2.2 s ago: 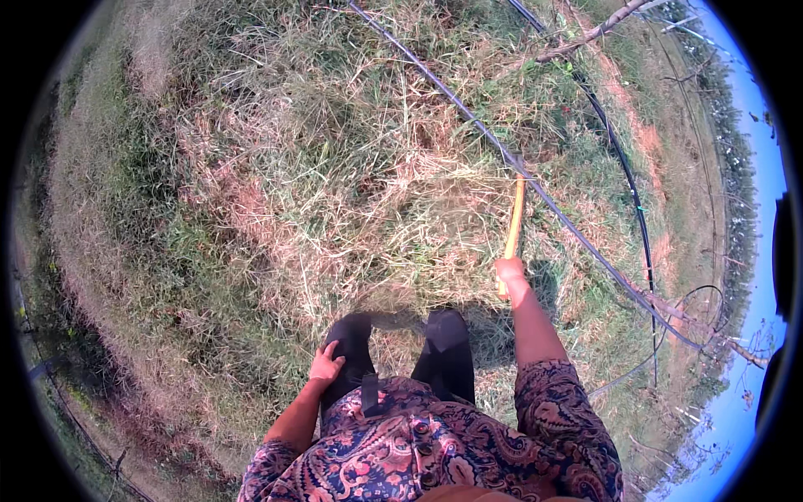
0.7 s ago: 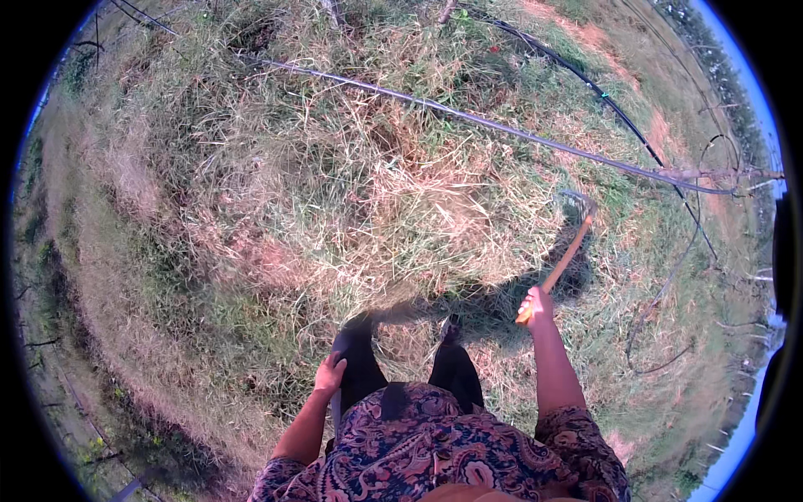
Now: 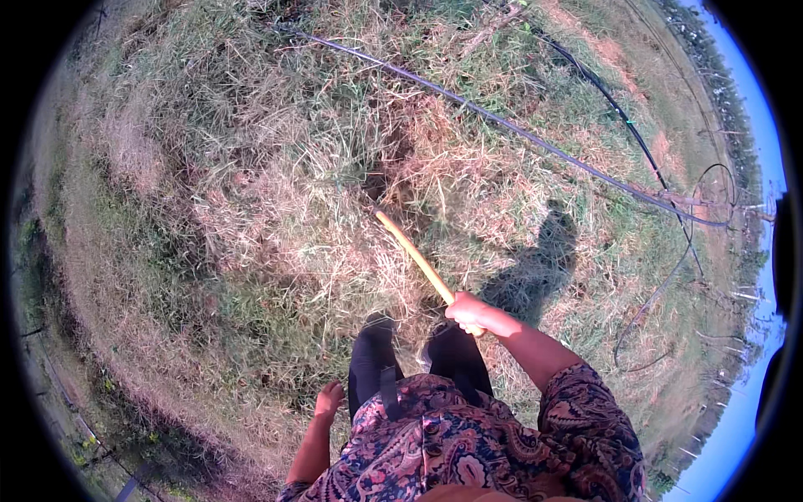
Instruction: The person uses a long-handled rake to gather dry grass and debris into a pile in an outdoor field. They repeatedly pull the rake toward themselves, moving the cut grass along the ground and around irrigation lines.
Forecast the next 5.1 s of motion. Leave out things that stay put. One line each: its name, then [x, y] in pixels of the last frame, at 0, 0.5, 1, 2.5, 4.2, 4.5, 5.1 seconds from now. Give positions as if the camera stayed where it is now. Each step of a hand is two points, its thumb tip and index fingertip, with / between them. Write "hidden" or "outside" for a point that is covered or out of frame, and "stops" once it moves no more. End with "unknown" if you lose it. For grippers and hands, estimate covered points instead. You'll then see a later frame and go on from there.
long wooden-handled sickle: [419, 261] [542, 350] [542, 294] [528, 357] [514, 164] [568, 166] [436, 129]
left hand: [339, 387]/[339, 383] [364, 378]/[358, 370] [355, 359]/[346, 349] [344, 361]/[340, 345] [250, 282]/[246, 281] [249, 261]/[230, 238] [266, 243]/[257, 233]
right hand: [447, 315]/[453, 313] [562, 411]/[564, 405] [519, 363]/[523, 358] [537, 432]/[545, 426] [488, 194]/[492, 201] [526, 157]/[526, 163] [413, 172]/[415, 174]

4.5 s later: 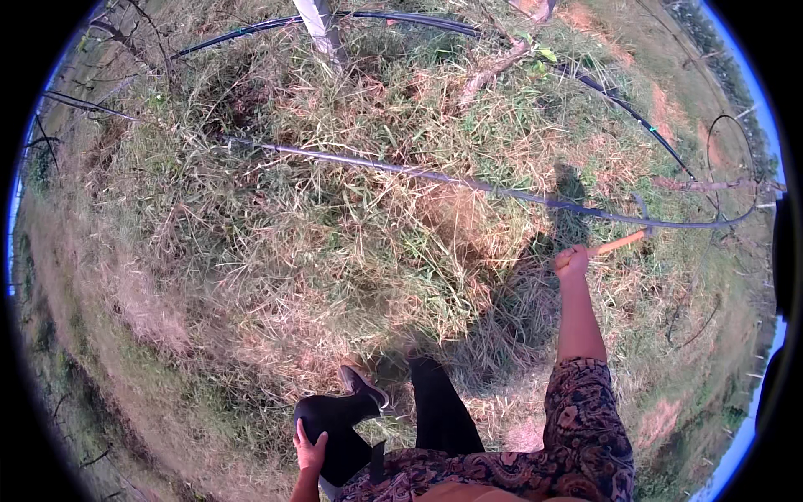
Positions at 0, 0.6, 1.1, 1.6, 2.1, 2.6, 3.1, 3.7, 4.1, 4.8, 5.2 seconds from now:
long wooden-handled sickle: [615, 245] [468, 244] [353, 261] [523, 178] [420, 303] [333, 276] [435, 176] [391, 226] [378, 203] [405, 179] [486, 272]
left hand: [329, 437]/[299, 419] [330, 398]/[315, 388] [325, 403]/[315, 394] [325, 398]/[315, 390] [326, 402]/[317, 395] [328, 404]/[318, 395] [328, 401]/[318, 392] [330, 400]/[320, 391] [329, 405]/[318, 396] [328, 397]/[318, 389] [328, 397]/[319, 389]
right hand: [568, 242]/[570, 251] [458, 309]/[461, 310] [334, 316]/[340, 315] [495, 194]/[500, 201] [415, 361]/[420, 361] [330, 331]/[334, 324] [411, 225]/[416, 228] [395, 300]/[398, 294] [396, 252]/[405, 246] [435, 221]/[441, 214] [505, 359]/[515, 351]

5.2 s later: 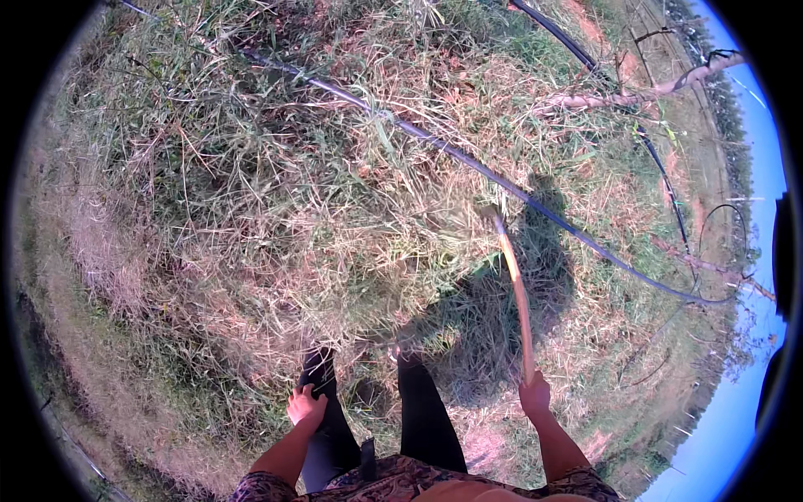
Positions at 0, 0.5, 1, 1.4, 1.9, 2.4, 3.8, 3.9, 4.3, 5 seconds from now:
long wooden-handled sickle: [519, 295] [400, 124] [425, 238] [392, 176] [440, 244] [462, 260] [545, 299] [572, 318] [276, 273] [400, 172]
left hand: [323, 398]/[311, 386] [322, 411]/[310, 398] [325, 405]/[312, 394] [323, 396]/[311, 384] [330, 397]/[315, 387] [336, 405]/[319, 391] [325, 405]/[312, 388] [322, 405]/[309, 389] [310, 407]/[299, 393] [320, 407]/[308, 390]
right hand: [522, 383]/[532, 377] [409, 178]/[417, 174] [443, 333]/[454, 325] [415, 239]/[424, 233] [465, 340]/[475, 329] [497, 350]/[510, 340] [509, 357]/[512, 361] [532, 337]/[534, 344] [251, 329]/[258, 332] [433, 249]/[439, 241]

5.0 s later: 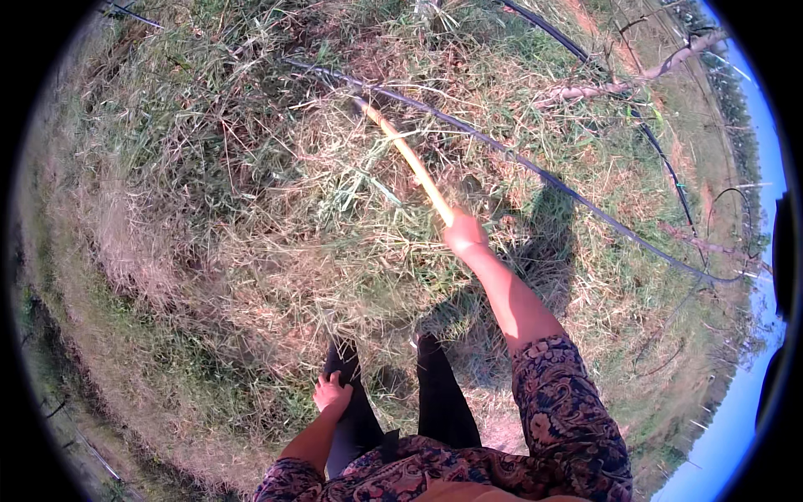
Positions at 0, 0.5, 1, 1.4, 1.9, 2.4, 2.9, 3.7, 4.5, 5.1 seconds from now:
long wooden-handled sickle: [413, 163] [493, 340] [508, 237] [450, 296] [356, 275] [391, 181] [395, 238] [391, 256] [502, 453] [540, 379]
left hand: [345, 390]/[333, 375] [353, 388]/[340, 375] [355, 388]/[342, 372] [349, 389]/[336, 373] [355, 391]/[341, 378] [350, 384]/[339, 371] [322, 377]/[313, 361] [274, 425]/[272, 417] [299, 430]/[296, 417] [216, 395]/[218, 389]
right hand: [447, 230]/[451, 224] [513, 404]/[521, 399] [457, 261]/[460, 268] [441, 377]/[446, 375] [369, 355]/[374, 354] [435, 270]/[445, 260] [417, 315]/[429, 306] [411, 307]/[416, 302] [471, 498]/[474, 498] [466, 447]/[475, 447]

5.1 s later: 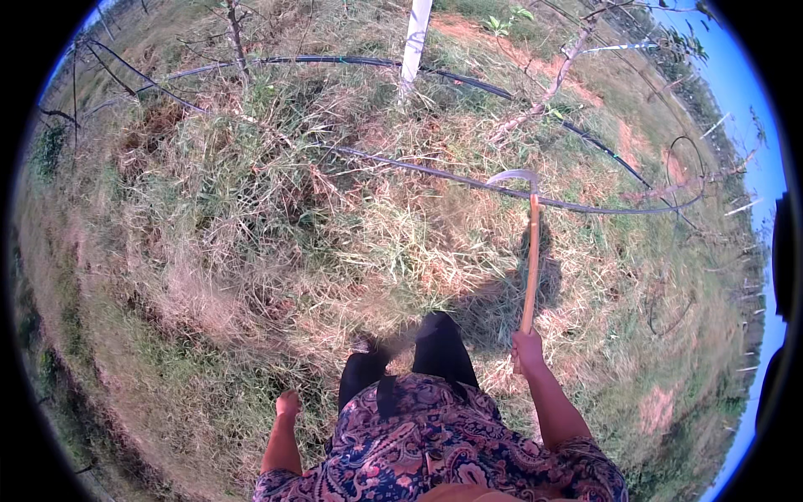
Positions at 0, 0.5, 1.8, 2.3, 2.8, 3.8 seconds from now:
long wooden-handled sickle: [532, 266] [443, 160] [457, 173] [437, 149] [504, 256] [404, 148]
left hand: [295, 396]/[296, 393] [320, 421]/[322, 421] [338, 395]/[336, 396] [330, 372]/[329, 372] [336, 367]/[335, 368] [337, 367]/[334, 367]
right hand: [510, 334]/[516, 334] [464, 200]/[468, 199] [445, 183]/[447, 186] [469, 184]/[469, 182] [511, 290]/[514, 290] [434, 189]/[436, 186]

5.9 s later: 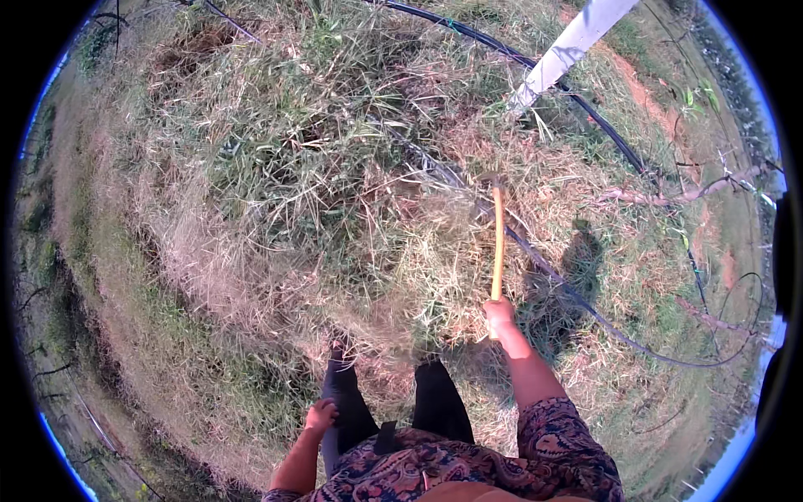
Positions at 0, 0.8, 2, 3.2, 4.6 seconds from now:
long wooden-handled sickle: [499, 245] [357, 237] [349, 398] [303, 494] [272, 493]
dry forked branch: [345, 113] [345, 113] [346, 236] [241, 355] [196, 408]
left hand: [332, 405]/[332, 401] [325, 402]/[319, 390] [251, 424]/[253, 415] [226, 472]/[226, 466] [243, 483]/[245, 477]
right hand: [482, 300]/[484, 299] [351, 261]/[358, 268] [342, 415]/[346, 422] [301, 501]/outside outside

